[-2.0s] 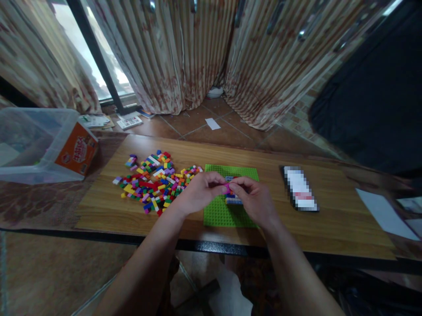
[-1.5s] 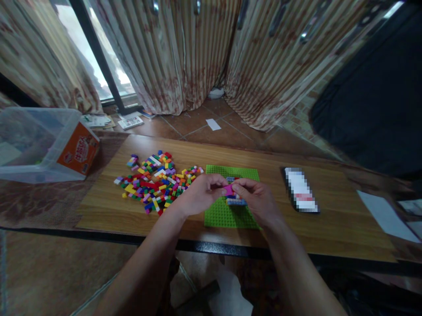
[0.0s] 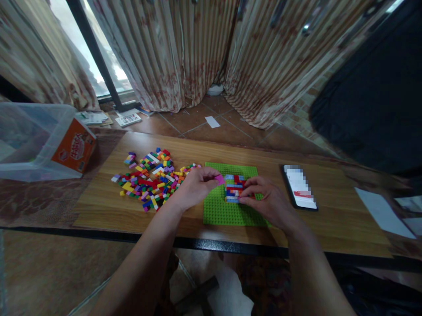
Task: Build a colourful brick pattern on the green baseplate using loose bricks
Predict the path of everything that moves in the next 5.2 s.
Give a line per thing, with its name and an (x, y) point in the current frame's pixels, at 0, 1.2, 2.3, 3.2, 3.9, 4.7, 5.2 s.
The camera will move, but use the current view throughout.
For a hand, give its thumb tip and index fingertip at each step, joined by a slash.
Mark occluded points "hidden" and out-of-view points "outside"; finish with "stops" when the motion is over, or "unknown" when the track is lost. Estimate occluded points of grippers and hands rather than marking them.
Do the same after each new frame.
magenta square brick: (220, 180) (220, 180) (208, 174) hidden hidden hidden hidden
left hand: (223, 182)/(224, 183) (224, 183)/(224, 185) (210, 177)/(213, 177) unknown
right hand: (238, 198)/(240, 200) (238, 194)/(249, 195) (245, 180)/(246, 186) (232, 180)/(231, 188) (199, 186)/(192, 184) (203, 180)/(198, 180) (234, 174)/(234, 173)

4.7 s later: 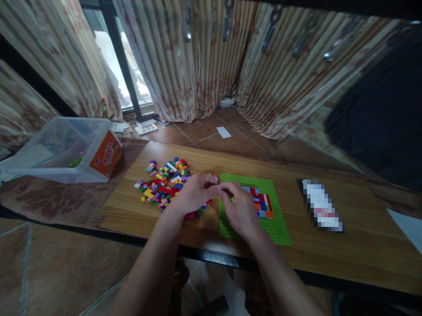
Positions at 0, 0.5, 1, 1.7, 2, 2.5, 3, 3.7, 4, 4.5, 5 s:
small pale pink brick: hidden (253, 186) (255, 205) (248, 204) stops
left hand: (222, 188)/(220, 195) (224, 189)/(224, 193) (234, 202)/(236, 206) (244, 215)/(250, 216) (246, 217)/(250, 222) stops
right hand: (222, 190)/(216, 190) (253, 187)/(252, 186) (257, 206)/(254, 207) (255, 208)/(247, 203) (254, 209)/(242, 195) (256, 204)/(255, 200) (254, 208)/(253, 205) (255, 205)/(254, 205) stops

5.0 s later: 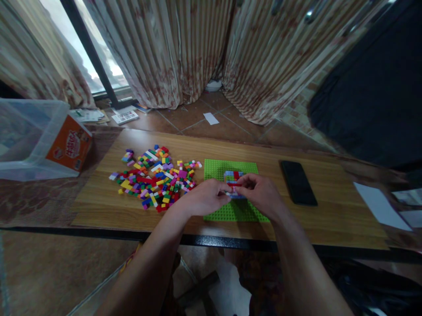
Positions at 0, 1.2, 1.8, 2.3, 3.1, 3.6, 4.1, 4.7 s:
left hand: (229, 200)/(233, 204) (222, 190)/(227, 182) (224, 191)/(230, 177) (215, 184)/(220, 180) (224, 191)/(225, 180) (225, 190)/(225, 179) (225, 190)/(225, 178) (222, 189)/(224, 178)
right hand: (235, 187)/(237, 187) (228, 189)/(218, 187) (228, 191)/(224, 192) (235, 193)/(233, 194) (236, 187)/(235, 190) (234, 187)/(235, 189) (235, 187)/(234, 189) (234, 188)/(233, 191)

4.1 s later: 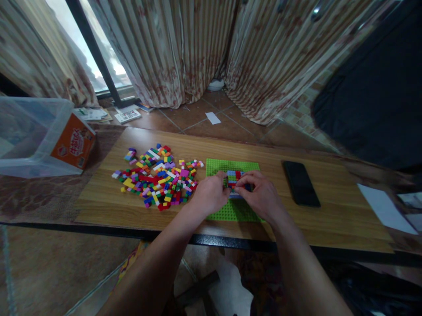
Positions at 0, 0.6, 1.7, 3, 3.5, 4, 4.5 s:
small white brick: hidden hidden hidden (234, 176) (242, 173) stops
left hand: (227, 190)/(227, 178) (224, 189)/(225, 178) (191, 165)/(194, 167) (238, 180)/(235, 176) (228, 188)/(230, 184) (228, 195)/(228, 190) (230, 190)/(229, 190)
right hand: (237, 187)/(236, 189) (236, 189)/(234, 191) (241, 181)/(238, 185) (236, 178)/(232, 176) (245, 175)/(238, 173) stops

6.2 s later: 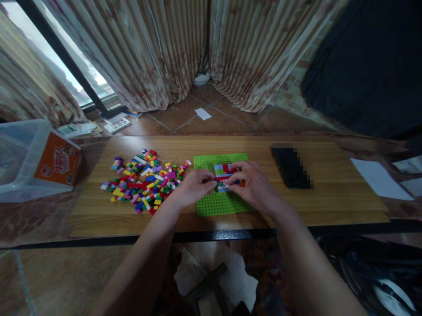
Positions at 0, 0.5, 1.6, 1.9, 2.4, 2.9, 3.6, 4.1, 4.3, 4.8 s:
magenta square brick: (171, 176) (171, 176) (171, 176) (171, 176) (171, 176) (170, 175) (168, 175) (166, 175) (173, 168) (210, 165)
left hand: (218, 184)/(218, 185) (221, 186)/(216, 179) (223, 186)/(214, 173) (223, 186)/(214, 173) (223, 188)/(215, 174) (177, 169)/(178, 167) (167, 180)/(172, 175) (169, 178)/(172, 174) (180, 173)/(181, 172) (213, 170)/(212, 165)
right hand: (228, 187)/(226, 187) (228, 186)/(227, 186) (230, 184)/(229, 184) (230, 183)/(229, 183) (232, 178)/(231, 178) (238, 166)/(237, 167) (232, 169)/(231, 171) (232, 169)/(231, 171) (228, 167)/(226, 170) (210, 169)/(208, 169)

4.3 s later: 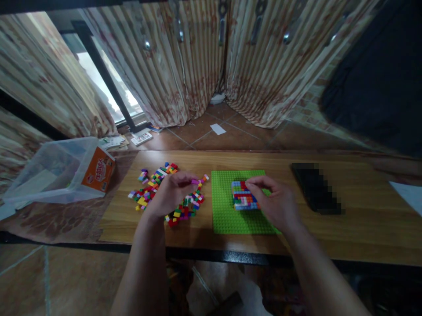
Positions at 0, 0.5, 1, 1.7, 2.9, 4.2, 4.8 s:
magenta square brick: (195, 182) (231, 182) (230, 184) (226, 188) hidden hidden (199, 195)
small magenta brick: hidden hidden (234, 187) (248, 182) (240, 204) stops
left hand: (201, 187)/(202, 186) (234, 186)/(233, 181) (236, 188)/(232, 186) (232, 195)/(231, 191) (235, 205)/(235, 211) (234, 204)/(235, 211) (202, 200)/(204, 204)
right hand: (248, 184)/(245, 187) (231, 186)/(229, 185) (234, 185)/(232, 185) (247, 185)/(245, 177) (245, 203)/(244, 208) (245, 201)/(246, 203) (236, 193)/(235, 197)

